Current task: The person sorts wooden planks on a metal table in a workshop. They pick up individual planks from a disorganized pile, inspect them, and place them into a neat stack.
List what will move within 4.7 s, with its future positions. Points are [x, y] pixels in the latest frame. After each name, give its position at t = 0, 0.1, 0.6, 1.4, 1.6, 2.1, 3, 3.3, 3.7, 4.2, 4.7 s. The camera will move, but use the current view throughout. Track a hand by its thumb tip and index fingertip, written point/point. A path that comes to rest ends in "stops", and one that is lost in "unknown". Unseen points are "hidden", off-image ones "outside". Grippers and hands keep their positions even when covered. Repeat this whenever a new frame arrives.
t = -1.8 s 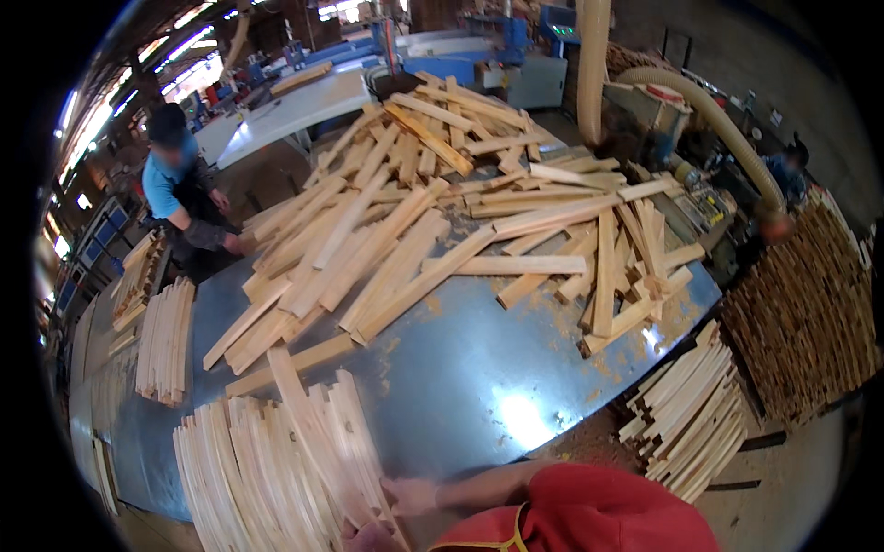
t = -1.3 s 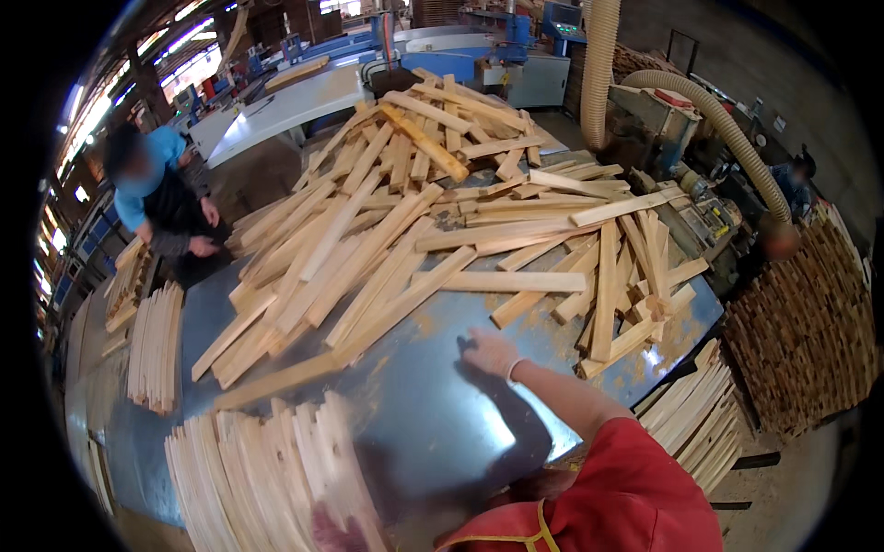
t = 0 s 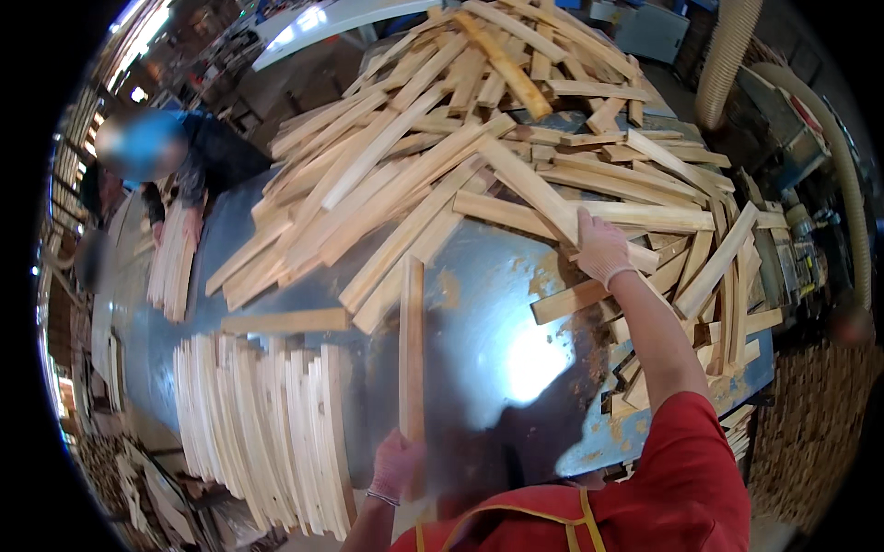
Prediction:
tan wooden plank: [412, 366] [406, 386] [361, 437] [343, 438] [359, 411] [357, 429] [297, 437] [288, 447] stops
light wooden plank: [546, 203] [530, 229] [379, 412] [360, 456] [360, 456] [360, 456] [360, 456] [360, 456] [368, 455] [338, 455] [342, 438]
flat wooden plank: [532, 222] [532, 222] [532, 222] [500, 263] [486, 346] [436, 441] [436, 441] [436, 441] [436, 441] [438, 438] [359, 442]
light wooden plank: hidden hidden hidden hidden hidden [463, 350] [448, 375] [470, 391] [431, 413] [352, 441] [349, 435]
left hand: [419, 441]/[412, 445] [416, 461]/[407, 465] [387, 491]/[370, 479] [356, 483]/[336, 469] [385, 474]/[375, 469] [387, 475]/[364, 456] [301, 482]/[290, 474] [350, 471]/[320, 452] [389, 477]/[374, 461] [380, 497]/[354, 475] [373, 471]/[351, 446]
right hand: [582, 249]/[584, 214] [584, 270]/[580, 234] [390, 453]/[402, 422] [555, 295]/[561, 262] [510, 348]/[506, 354] [459, 425]/[461, 394] [433, 416]/[435, 371] [478, 407]/[463, 391] [431, 452]/[427, 436] [420, 451]/[423, 415] [422, 401]/[417, 382]

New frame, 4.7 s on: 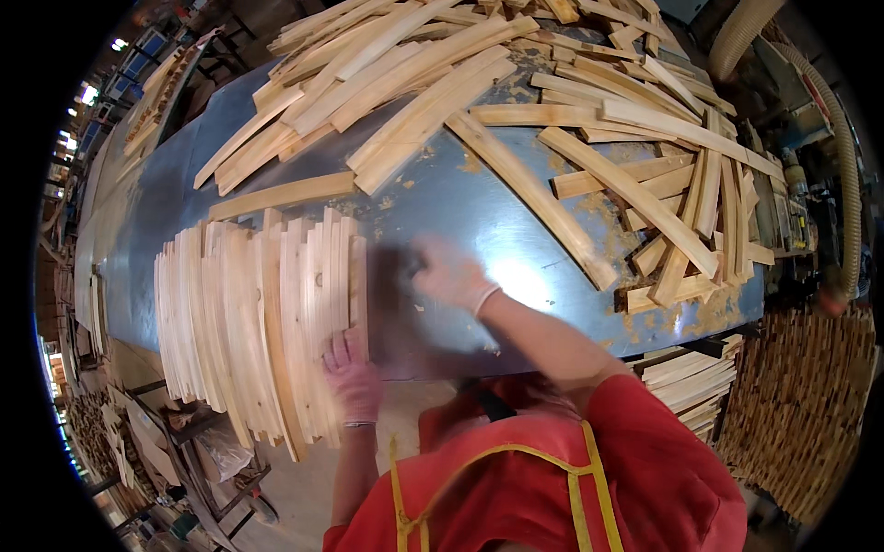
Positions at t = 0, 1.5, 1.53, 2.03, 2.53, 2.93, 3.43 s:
curved tan planks: [535, 197] [409, 288] [404, 289] [412, 311] [367, 306] [367, 342] [351, 345]
pale wooden plank: hidden [479, 164] [479, 164] [479, 164] [479, 164] [479, 164] [439, 202]
left hand: [371, 361]/[349, 329] [455, 351]/[417, 321] [450, 351]/[409, 326] [438, 379]/[408, 357] [397, 412]/[375, 391] [385, 368]/[382, 338] [291, 372]/[268, 346]
right hand: [433, 270]/[428, 251] [430, 309]/[422, 302] [430, 313]/[420, 306] [416, 307]/[415, 292] [384, 332]/[380, 332] [441, 375]/[412, 344] [515, 201]/[495, 171]

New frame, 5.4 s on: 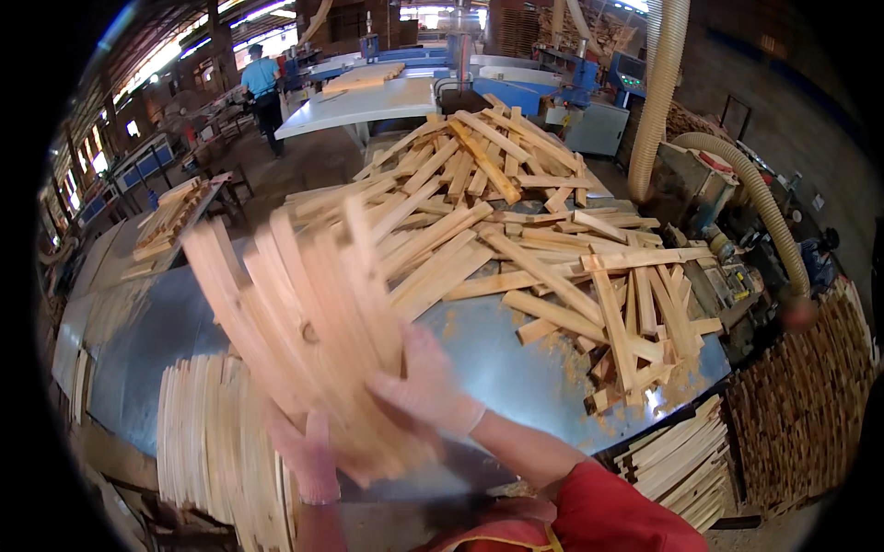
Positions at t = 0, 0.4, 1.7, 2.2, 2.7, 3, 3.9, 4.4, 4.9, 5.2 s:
bundle of wooden planks: [325, 338] [390, 461] [334, 450] [229, 416] [206, 409] stops
curved tan plank: [302, 341] [302, 341] [302, 341] [302, 341] [279, 393] [250, 412] hidden hidden hidden hidden
pale curved planks: hidden hidden hidden [430, 308] [430, 308] [430, 308] [426, 295] [401, 315] [350, 384] [345, 421]
orange-tinted plank: hidden hidden hidden hidden hidden hidden [580, 304] [461, 388] [368, 412] [368, 412]
yellowish wooden plank: hidden hidden hidden hidden hidden hidden [595, 335] [455, 395] [394, 404] [394, 404]
left hand: [316, 409]/[290, 384] [346, 477]/[325, 449] [390, 504]/[382, 483] [243, 466]/[230, 444] [236, 442]/[230, 429] [251, 431]/[245, 416] [369, 363]/[363, 330] [349, 388]/[362, 397] [404, 505]/[414, 484] [379, 496]/[386, 475]
right hand: [378, 381]/[401, 324] [414, 474]/[417, 433] [348, 461]/[357, 459] [241, 428]/[248, 416] [280, 419]/[295, 403] [281, 447]/[288, 434] [578, 337]/[606, 326] [443, 400]/[474, 393] [344, 440]/[350, 430] [334, 461]/[336, 456]

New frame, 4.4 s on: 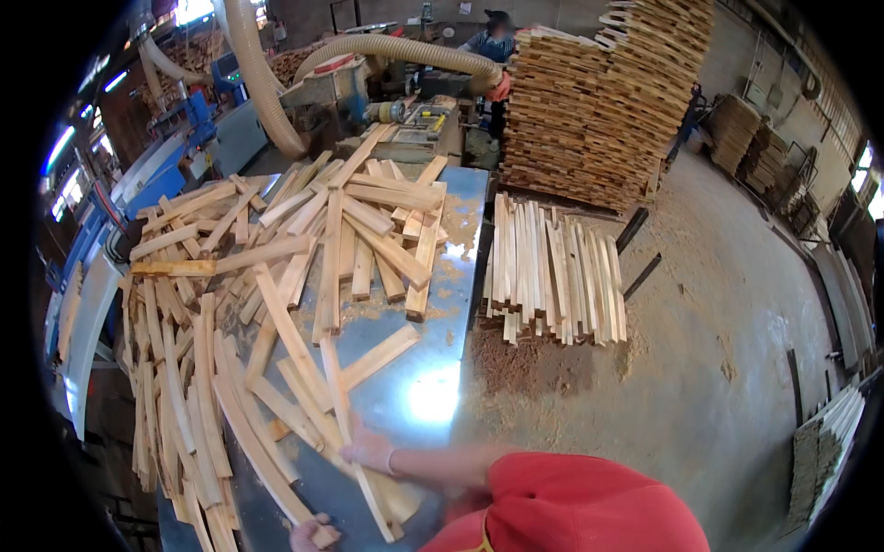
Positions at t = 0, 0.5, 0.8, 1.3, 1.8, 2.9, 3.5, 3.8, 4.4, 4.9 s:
pale curved planks: [256, 442] [307, 521] [344, 540] outside outside outside outside outside hidden hidden
orange-tinted plank: [325, 435] [323, 524] [323, 524] [323, 524] [289, 507] outside hidden outside outside outside
yellowish wooden plank: [345, 435] [337, 491] [337, 491] [337, 491] [337, 491] outside outside outside hidden hidden
smooth wooden plank: [366, 366] [366, 366] [366, 366] [366, 366] [359, 367] outside [339, 548] outside outside hidden
golden wooden plank: hidden hidden hidden hidden hidden hidden hidden hidden [314, 336] [318, 391]
left hand: [312, 523]/[324, 515] [440, 527]/[420, 510] [427, 543]/[407, 528] outside [387, 551]/outside outside outside outside outside [389, 524]/[347, 518]
right hand: [347, 448]/[354, 416] [369, 547]/[361, 537] outside [384, 490]/[374, 477] [350, 393]/[324, 369] outside outside/[309, 535] outside [332, 426]/[338, 406] [344, 429]/[341, 413]

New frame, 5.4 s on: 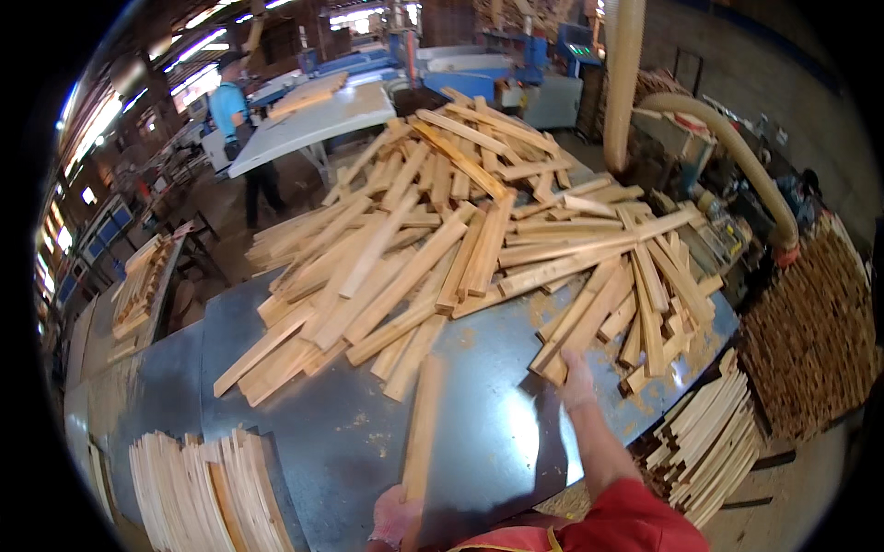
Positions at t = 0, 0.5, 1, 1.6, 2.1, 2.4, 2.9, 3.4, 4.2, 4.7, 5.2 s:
golden wooden plank: [420, 448] [271, 508] [259, 517] [230, 527] hidden hidden hidden hidden hidden hidden hidden
tan wooden plank: [587, 324] [405, 469] [283, 515] [283, 515] [283, 515] [283, 515] hidden hidden hidden hidden hidden
yellowish wooden plank: hidden hidden hidden [390, 345] [371, 408] [364, 446] [272, 513] [289, 500] [289, 500] hidden hidden
brownish wooden plank: hidden hidden hidden hidden [478, 375] [486, 380] [519, 370] [519, 370] [493, 443] [366, 498] [287, 507]
pale wooden plank: hidden hidden hidden hidden [633, 344] [633, 344] [633, 344] [638, 339] [440, 402] [349, 500] [276, 509]
knotted wooden plank: hidden hidden hidden hidden hidden hidden hidden hidden [602, 276] [602, 276] [481, 325]
left hand: [426, 499]/[413, 494] [298, 530]/[301, 516] [268, 519]/[290, 509] outside/[225, 541] [393, 485]/[361, 451] [383, 499]/[364, 471] [318, 539]/[288, 517] [419, 499]/[400, 467] [450, 475]/[424, 447] [385, 538]/[358, 522] [317, 533]/[290, 512]
right hand: [569, 358]/[567, 351] [406, 473]/[408, 459] [315, 501]/[314, 496] [409, 344]/[403, 330] [419, 408]/[417, 388] [463, 408]/[477, 399] [429, 392]/[433, 377] [605, 351]/[620, 326] [443, 422]/[454, 375] [357, 488]/[369, 482] [464, 375]/[448, 352]

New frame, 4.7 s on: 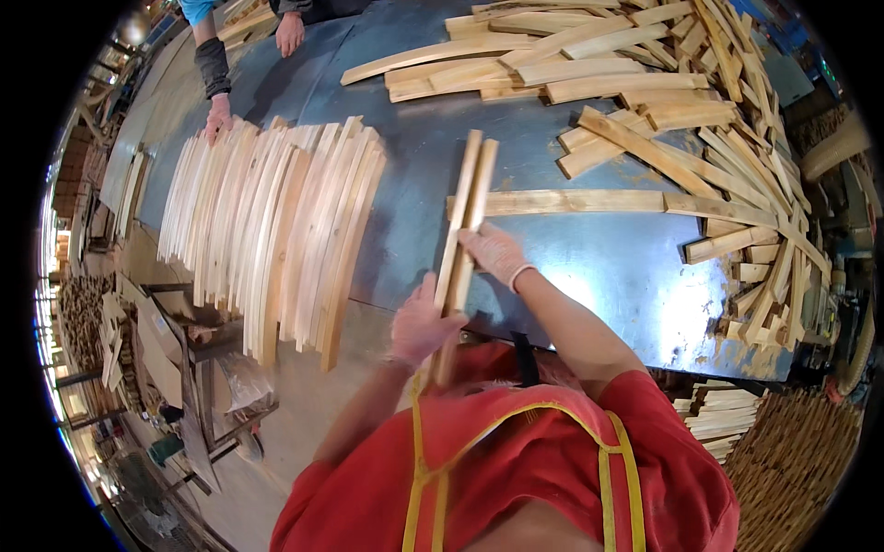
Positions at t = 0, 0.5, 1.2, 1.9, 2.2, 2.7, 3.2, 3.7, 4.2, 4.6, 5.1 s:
brownish wooden plank: [467, 255] [360, 232] [360, 248] [360, 248] hidden hidden hidden hidden hidden hidden hidden
pale wooden plank: [453, 248] [347, 230] [345, 248] [345, 248] hidden hidden hidden hidden hidden hidden hidden
long knotted plank: [555, 201] [555, 201] [540, 190] [458, 214] [440, 207] [362, 244] [362, 244] hidden hidden hidden hidden
knotted wooden plank: [732, 211] [674, 164] [652, 146] [476, 234] [449, 214] [375, 256] [375, 256] hidden hidden hidden hidden
pair of tan planks: [649, 152] [649, 152] [649, 152] [649, 152] [649, 152] [643, 153] [570, 195] [435, 225] [390, 256] stops
golden wooden plank: hidden hidden hidden hidden hidden hidden [730, 214] [730, 214] [713, 208] [615, 202] [481, 178]
light wooden plank: hidden hidden hidden hidden hidden hidden [707, 174] [707, 174] [707, 174] [705, 175] [561, 208]
left hand: [454, 311]/[431, 280] [373, 275]/[357, 240] [442, 216]/[455, 190] [466, 252]/[449, 229] [428, 265]/[407, 246] [453, 284]/[433, 241] [512, 291]/[498, 250] [412, 275]/[404, 237] [515, 276]/[512, 228] [525, 268]/[519, 223] [442, 275]/[435, 264]
right hand: [460, 240]/[469, 241] [629, 194]/[628, 165] [635, 148]/[631, 157] [465, 346]/[459, 333] [561, 233]/[557, 214] [662, 174]/[679, 141] [585, 241]/[595, 196] [527, 282]/[525, 257] [622, 227]/[620, 210] [691, 198]/[691, 183] [565, 192]/[562, 198]

